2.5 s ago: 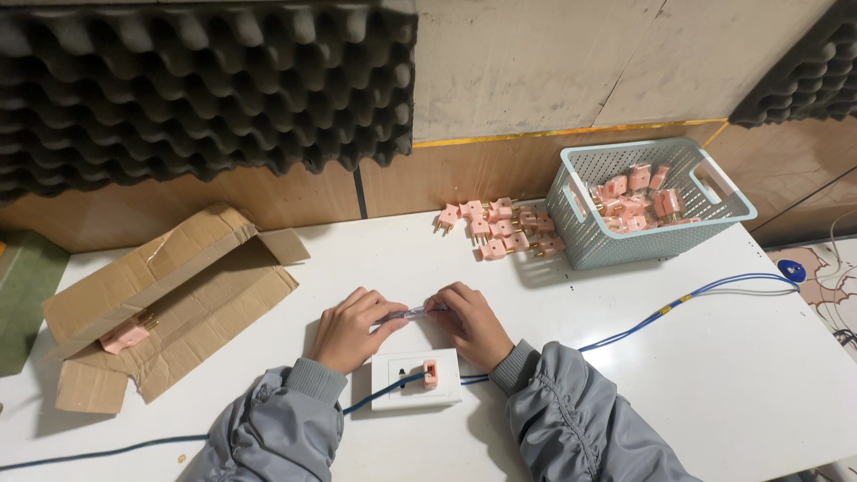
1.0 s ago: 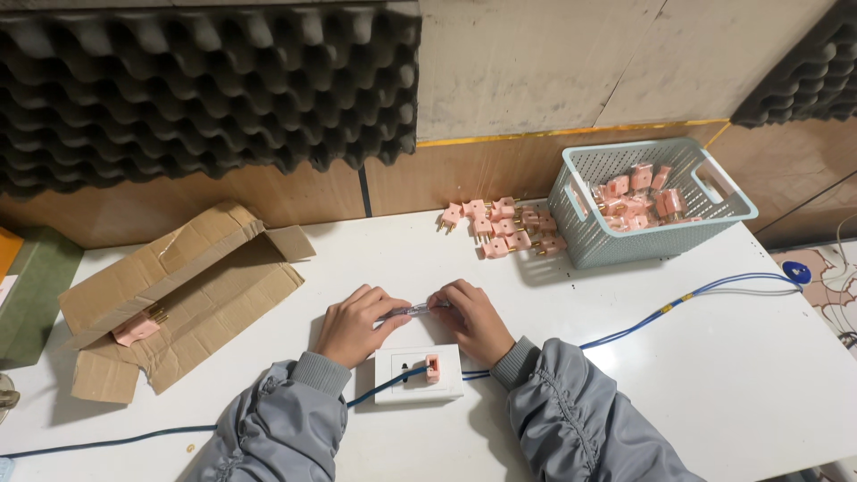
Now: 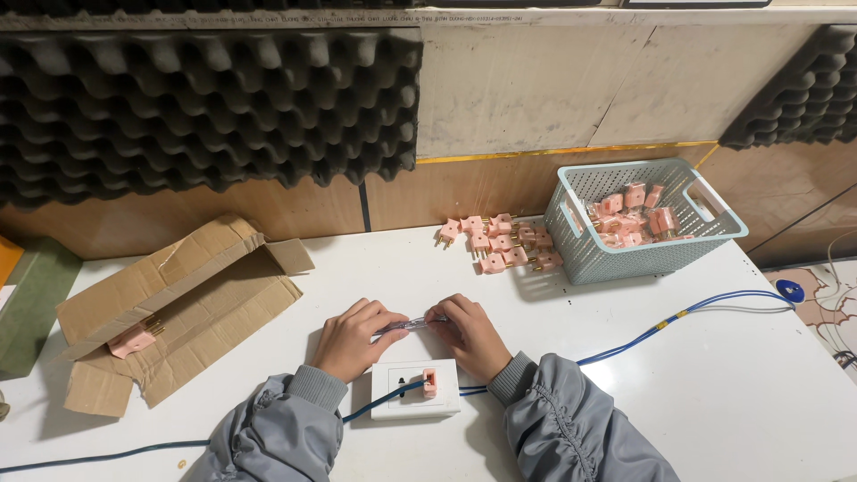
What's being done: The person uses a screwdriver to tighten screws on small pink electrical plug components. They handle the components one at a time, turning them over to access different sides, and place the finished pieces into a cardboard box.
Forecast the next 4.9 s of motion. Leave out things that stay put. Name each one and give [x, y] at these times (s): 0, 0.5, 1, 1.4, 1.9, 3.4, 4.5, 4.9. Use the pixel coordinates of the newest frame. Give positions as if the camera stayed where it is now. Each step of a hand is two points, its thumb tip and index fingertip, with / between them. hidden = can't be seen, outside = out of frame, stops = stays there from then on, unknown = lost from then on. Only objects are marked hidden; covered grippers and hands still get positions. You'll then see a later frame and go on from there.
pink plug with dark blue cord: [430, 383] [430, 383] [430, 383] [432, 377] [433, 367] [366, 326] [412, 356] [419, 366]
white socket box with blue wire: [415, 388] [415, 388] [415, 388] [412, 385] [409, 386] [480, 295] [499, 293] [499, 293]
left hand: [406, 330]/[403, 323] [406, 331]/[403, 324] [391, 404]/[397, 335] [412, 419]/[407, 353] [410, 415]/[405, 360] [334, 339]/[344, 330] [417, 376]/[412, 336] [427, 372]/[415, 351]
right hand: [433, 324]/[427, 317] [433, 324]/[428, 319] [437, 319]/[436, 310] [426, 391]/[419, 358] [419, 381]/[420, 362] [475, 318]/[492, 280] [421, 344]/[425, 350] [433, 322]/[426, 301]

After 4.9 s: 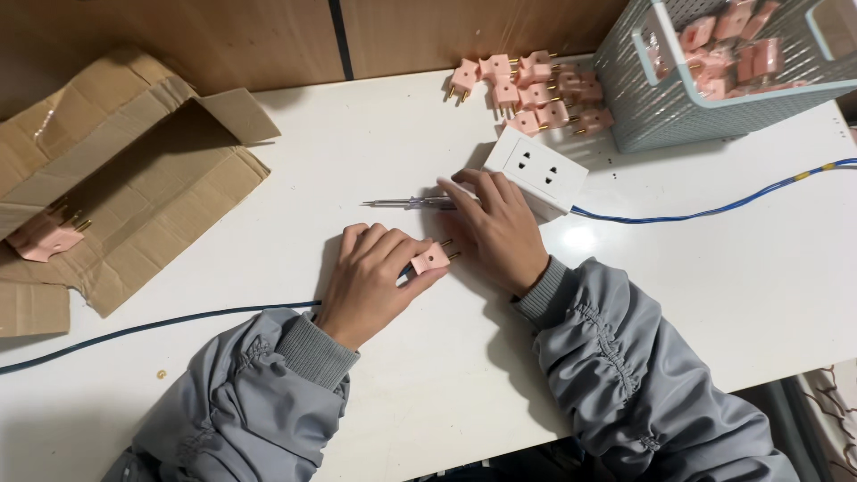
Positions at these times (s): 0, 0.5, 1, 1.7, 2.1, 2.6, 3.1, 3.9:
clear-handled tester screwdriver: [420, 204] [510, 195] [490, 256] [464, 273] [465, 259] [464, 261] stops
pink plug with dark blue cord: [430, 258] [439, 274] stops
left hand: [443, 270]/[428, 246] [447, 283]/[426, 264] [450, 286]/[428, 266] [451, 286]/[423, 269] [451, 288]/[423, 272] [450, 289]/[425, 270] [450, 290]/[429, 265] [449, 292]/[430, 264]
right hand: [449, 209]/[441, 182] [530, 201]/[527, 187] [494, 256]/[485, 236] [468, 282]/[454, 265] [450, 264]/[439, 238] [449, 262]/[460, 243] [468, 262]/[460, 252] [465, 268]/[460, 251]

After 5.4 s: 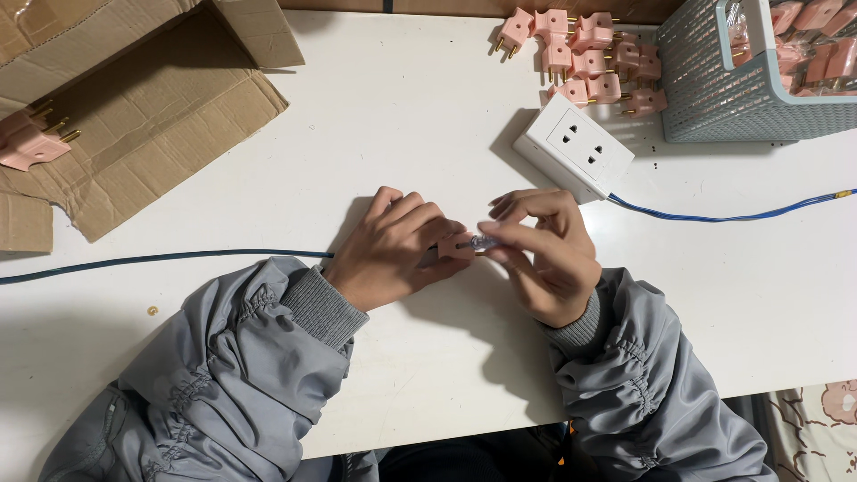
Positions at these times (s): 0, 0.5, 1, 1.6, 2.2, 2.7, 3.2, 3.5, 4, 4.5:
right hand: [496, 246]/[490, 226] [501, 249]/[492, 218] [510, 242]/[493, 210] [491, 254]/[493, 214] [498, 246]/[488, 216] [491, 248]/[489, 220] [488, 251]/[490, 219] [507, 244]/[498, 209] [502, 250]/[492, 214] [496, 252]/[499, 207]

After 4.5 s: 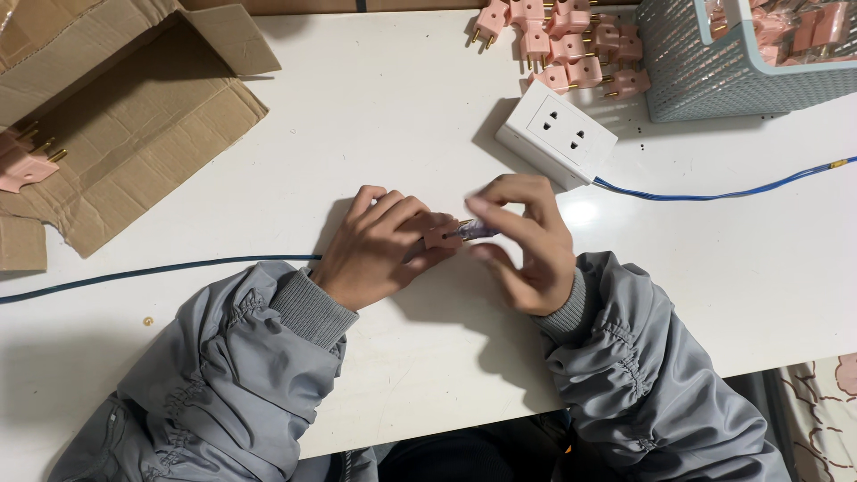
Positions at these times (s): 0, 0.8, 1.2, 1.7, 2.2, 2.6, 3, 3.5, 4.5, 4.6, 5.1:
clear-handled tester screwdriver: [470, 230] [487, 165] [480, 163] [468, 233] [443, 198] [472, 168] [492, 153] [489, 153] [491, 224] [466, 226] [461, 218]
pink plug with dark blue cord: [441, 236] [438, 212] [424, 204] [384, 169] [359, 174] [374, 174] [415, 228] [407, 224] [428, 228] stops
left hand: [454, 251]/[446, 226] [425, 217]/[431, 206] [410, 210]/[411, 215] [386, 181]/[372, 168] [368, 182]/[353, 167] [400, 201]/[376, 169] [427, 237]/[419, 221] [425, 231]/[420, 208] [438, 238]/[442, 202] [440, 248]/[437, 208] [429, 237]/[435, 210]
right hand: [474, 244]/[473, 200] [504, 170]/[505, 135] [513, 172]/[503, 157] [496, 209]/[481, 209] [481, 186]/[470, 178] [508, 168]/[493, 158] [529, 158]/[513, 143] [530, 158]/[513, 142] [490, 225]/[498, 212] [424, 251]/[458, 220] [444, 237]/[454, 220]

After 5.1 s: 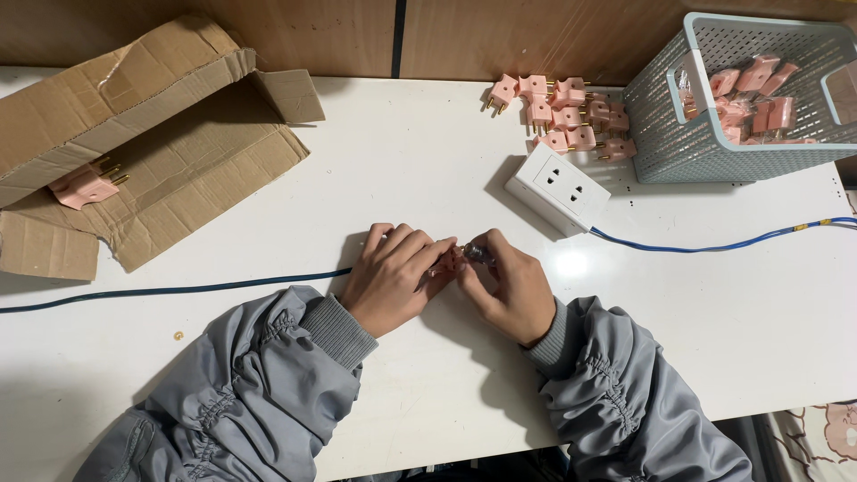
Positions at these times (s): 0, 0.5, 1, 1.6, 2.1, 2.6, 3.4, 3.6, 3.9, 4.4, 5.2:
clear-handled tester screwdriver: [475, 253] [502, 225] [516, 242] [492, 257] [491, 261] [491, 261] [492, 258] [492, 258] [490, 260] [492, 263] [488, 269]
left hand: [446, 268]/[453, 244] [451, 277]/[449, 245] [463, 281]/[450, 259] [466, 285]/[450, 265] [461, 284]/[447, 265] [462, 284]/[450, 266] [463, 285]/[451, 266] [463, 286]/[452, 265] [463, 286]/[451, 264] [460, 285]/[450, 272] [459, 284]/[457, 264]
right hand: [460, 268]/[468, 254] [493, 229]/[497, 213] [513, 245]/[515, 204] [491, 265]/[498, 226] [489, 268]/[496, 233] [492, 268]/[497, 236] [494, 264]/[499, 226] [494, 265]/[499, 225] [494, 268]/[498, 227] [495, 263]/[494, 247] [493, 276]/[491, 247]

